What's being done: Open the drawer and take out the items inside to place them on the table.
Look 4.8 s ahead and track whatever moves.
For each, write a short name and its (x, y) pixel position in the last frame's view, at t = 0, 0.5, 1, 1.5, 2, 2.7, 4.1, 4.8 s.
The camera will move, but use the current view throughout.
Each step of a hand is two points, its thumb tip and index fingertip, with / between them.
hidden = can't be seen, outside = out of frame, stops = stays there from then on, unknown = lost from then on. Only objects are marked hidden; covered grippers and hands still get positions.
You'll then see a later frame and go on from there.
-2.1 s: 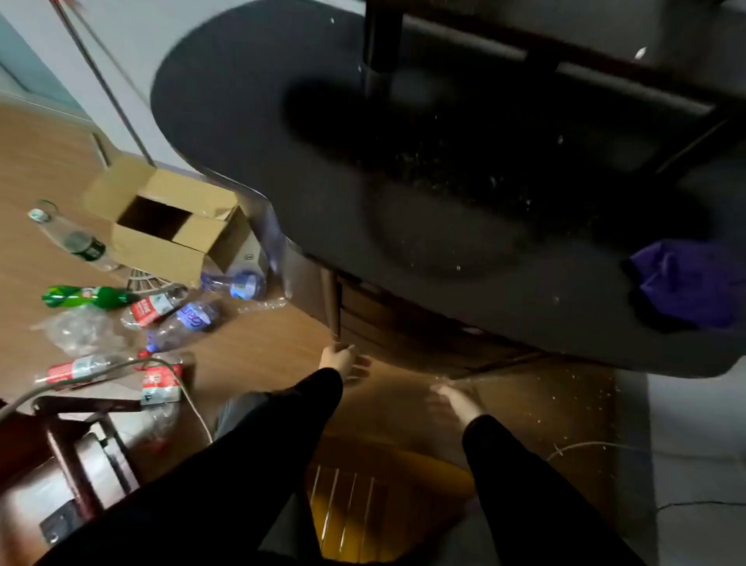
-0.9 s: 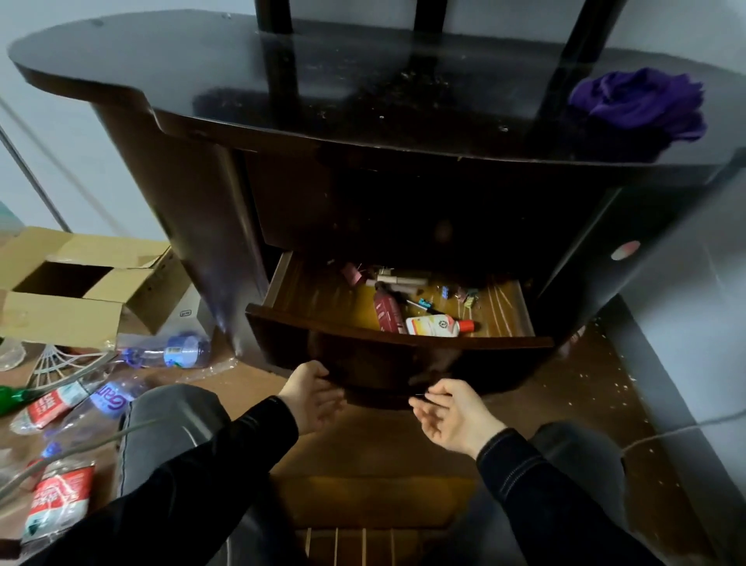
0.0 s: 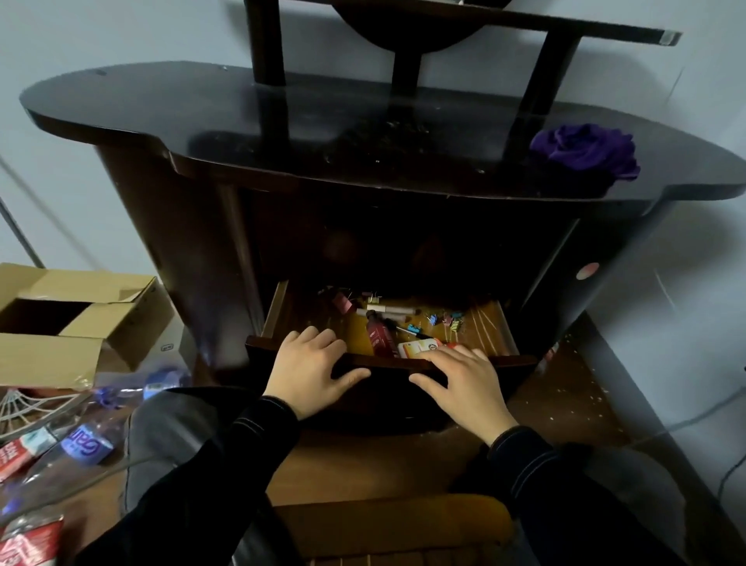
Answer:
wooden drawer: (390, 344) (400, 365) (401, 401) (398, 389) stops
dark red bottle: (380, 336) (380, 336) (380, 336) (380, 336) (400, 434) (388, 378) (299, 56) (295, 60)
white bottle with red cap: (420, 349) (420, 349) (420, 349) (420, 349) (437, 434) (452, 393) (362, 107) (339, 102)
left hand: (367, 367)/(335, 359) (367, 409)/(329, 404) (377, 487)/(337, 475) (394, 383)/(382, 393) (405, 408)/(372, 367) (397, 362)/(389, 360) (314, 64)/(292, 32) (300, 98)/(282, 69)
right hand: (412, 373)/(420, 359) (416, 418)/(426, 404) (432, 492)/(437, 469) (443, 402)/(440, 385) (429, 432)/(420, 404) (427, 388)/(442, 375) (362, 99)/(384, 98) (338, 133)/(337, 94)

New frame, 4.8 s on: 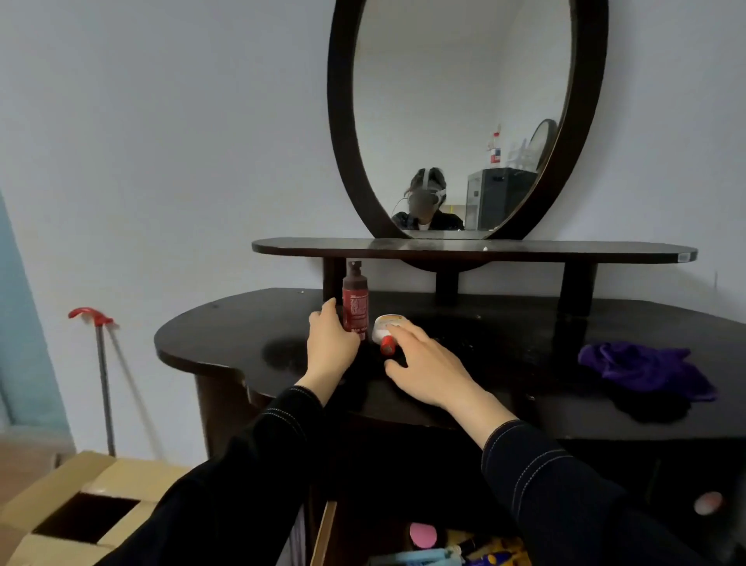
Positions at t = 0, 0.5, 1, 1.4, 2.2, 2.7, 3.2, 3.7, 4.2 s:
white capsule-shaped container: outside outside outside outside outside outside outside outside (412, 565)
slim beige cosmetic tube: outside outside outside outside outside outside outside outside (506, 511)
slim cream cosmetic tube: outside outside outside outside outside outside outside outside (557, 543)
left hand: (358, 328)/(345, 307) (375, 424)/(379, 414) outside outside outside outside outside outside (415, 545)/(418, 533)
right hand: (388, 358)/(388, 324) (463, 493)/(452, 437) outside outside outside outside outside outside (505, 496)/(495, 495)

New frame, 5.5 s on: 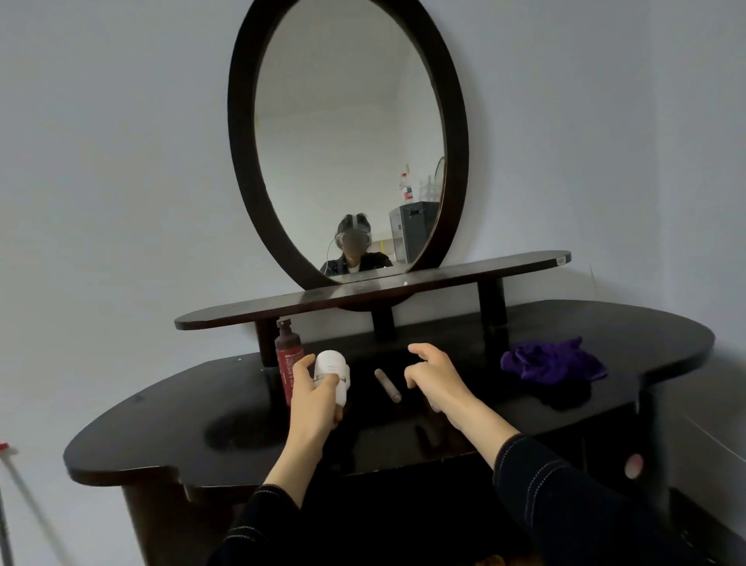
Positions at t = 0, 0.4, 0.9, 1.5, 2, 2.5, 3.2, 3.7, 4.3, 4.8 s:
white capsule-shaped container: (332, 375) (332, 376) (333, 378) (371, 360) (399, 377) (379, 384) stops
slim cream cosmetic tube: hidden (417, 381) (362, 390) stops
left hand: (333, 376)/(318, 352) (333, 374)/(323, 353) (333, 376)/(324, 356) (366, 372)/(360, 353) (332, 397)/(342, 381) (332, 397)/(342, 383) (329, 400)/(332, 390) outside outside outside
right hand: (410, 379)/(410, 343) (423, 387)/(411, 376) (382, 384)/(375, 382) (373, 370)/(376, 362) (397, 367)/(416, 354) (379, 393)/(382, 372) (390, 405)/(399, 384) outside/(448, 536) outside outside

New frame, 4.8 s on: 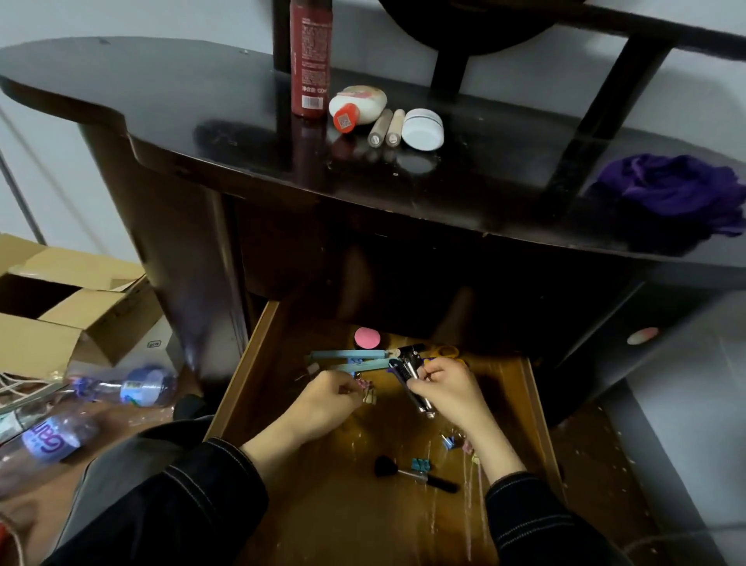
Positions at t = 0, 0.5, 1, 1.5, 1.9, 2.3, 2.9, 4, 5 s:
small black and silver stapler: (413, 385) (348, 392) (346, 393) (343, 383) (353, 372) (382, 264) (423, 121) (484, 120) (482, 131)
blue scissors with orange handles: (441, 354) (418, 367) (419, 377) (418, 381) (429, 381) (483, 313) (506, 167) hidden hidden
left hand: (358, 391)/(362, 396) (360, 370)/(358, 367) (362, 353)/(364, 372) (355, 356)/(351, 362) (370, 375)/(360, 362) (394, 280)/(397, 233) (442, 66)/(435, 111) (454, 117)/(463, 83) (400, 105)/(414, 113)
right hand: (408, 381)/(414, 378) (423, 369)/(418, 361) (420, 377)/(418, 359) (410, 385)/(416, 374) (422, 390)/(426, 379) (462, 328)/(462, 298) (505, 121)/(509, 129) (489, 81)/(521, 40) (479, 120)/(509, 95)

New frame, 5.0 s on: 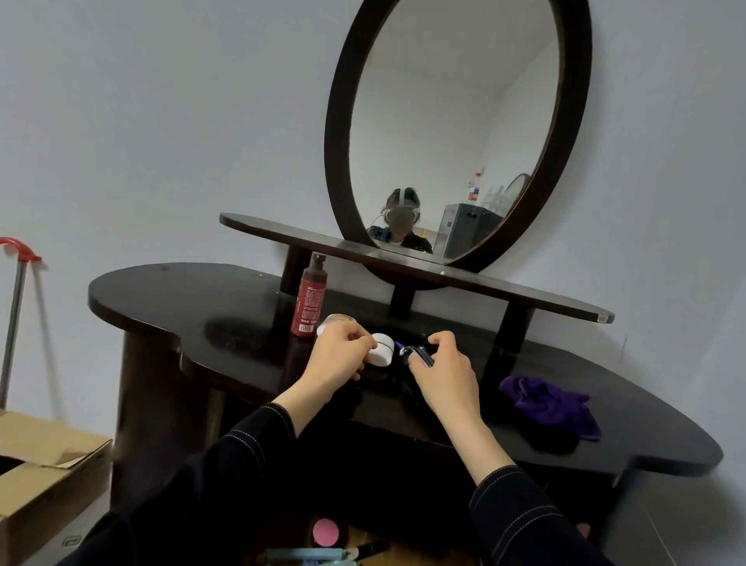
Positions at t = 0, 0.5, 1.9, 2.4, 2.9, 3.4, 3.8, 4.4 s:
small black and silver stapler: (418, 356) (408, 355) stops
black makeup brush: outside outside outside outside outside outside outside (277, 546)
left hand: (364, 342)/(373, 347) (361, 342)/(372, 346) (357, 345)/(366, 348) (358, 357)/(369, 361) outside/(332, 544) outside outside (279, 549)/(282, 554)
right hand: (415, 352)/(433, 337) (410, 369)/(407, 354) (413, 358)/(433, 347) (425, 387)/(434, 376) outside outside outside outside

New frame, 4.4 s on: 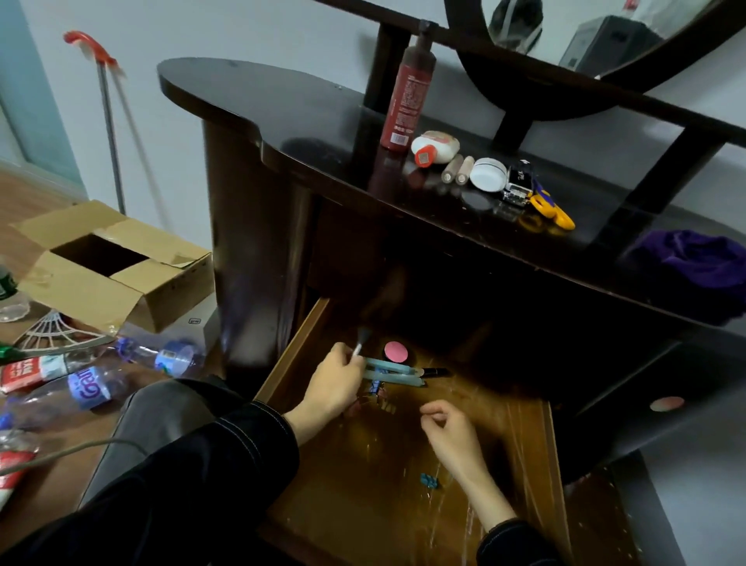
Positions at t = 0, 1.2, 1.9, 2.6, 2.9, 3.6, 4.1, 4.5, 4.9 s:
black makeup brush: (357, 350) (332, 339) (338, 341) (566, 133) (544, 139) (530, 126) (557, 134) (590, 171) (513, 174)
pale teal pen: (388, 365) (385, 340) (395, 381) (683, 240) (678, 181) (619, 186) (597, 206) stops
light blue pen: (393, 378) (393, 378) (389, 386) (618, 281) (620, 230) (572, 211) stops
left hand: (358, 353)/(359, 358) (341, 350)/(344, 350) (347, 351)/(349, 355) (529, 162)/(532, 208) (516, 159)/(517, 186) (513, 156)/(521, 169) (534, 172)/(537, 162) (545, 175)/(545, 179) (452, 147)/(475, 141)
right hand: (424, 413)/(418, 407) (388, 361)/(387, 347) (397, 398)/(404, 396) (604, 269)/(605, 300) (620, 217)/(613, 241) (609, 208)/(603, 208) (634, 179)/(624, 179) (588, 176)/(575, 185) (523, 195)/(526, 190)

